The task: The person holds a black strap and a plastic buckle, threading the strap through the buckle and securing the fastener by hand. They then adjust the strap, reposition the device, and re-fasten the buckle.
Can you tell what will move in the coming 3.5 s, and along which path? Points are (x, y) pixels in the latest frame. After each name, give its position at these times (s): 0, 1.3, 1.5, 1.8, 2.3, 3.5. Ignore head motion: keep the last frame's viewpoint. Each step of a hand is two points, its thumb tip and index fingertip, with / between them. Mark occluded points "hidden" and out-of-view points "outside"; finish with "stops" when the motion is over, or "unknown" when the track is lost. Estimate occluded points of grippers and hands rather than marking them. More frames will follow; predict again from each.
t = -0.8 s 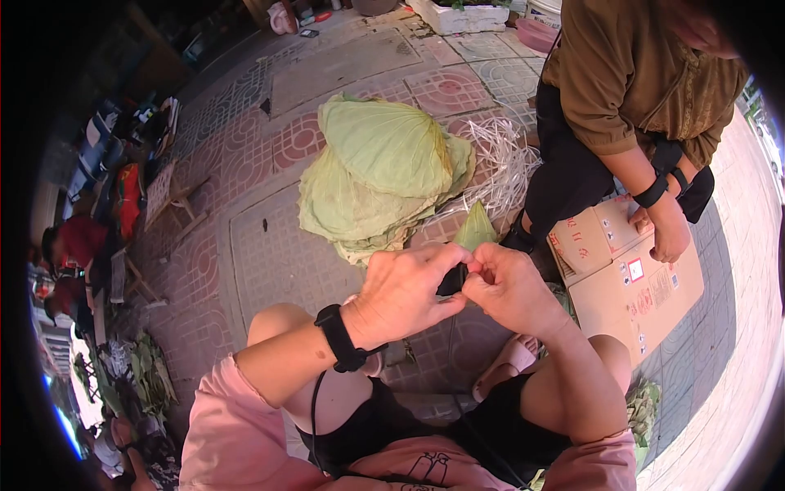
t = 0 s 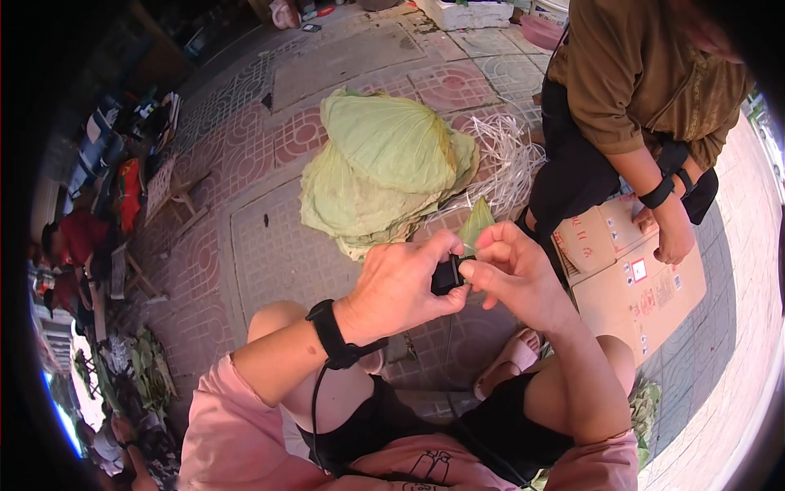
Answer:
black wrist device with strap and buckle: (448, 275) (459, 257) (460, 258) (462, 237) (462, 221) (472, 265)
left hand: (460, 288)/(453, 250) (464, 272)/(463, 240) (474, 273)/(465, 246) (475, 251)/(461, 225) (479, 221)/(468, 206) (464, 239)/(470, 222)
right hand: (469, 268)/(474, 263) (471, 250)/(474, 251) (471, 244)/(476, 246) (478, 218)/(481, 221) (480, 186)/(480, 190) (478, 198)/(481, 215)

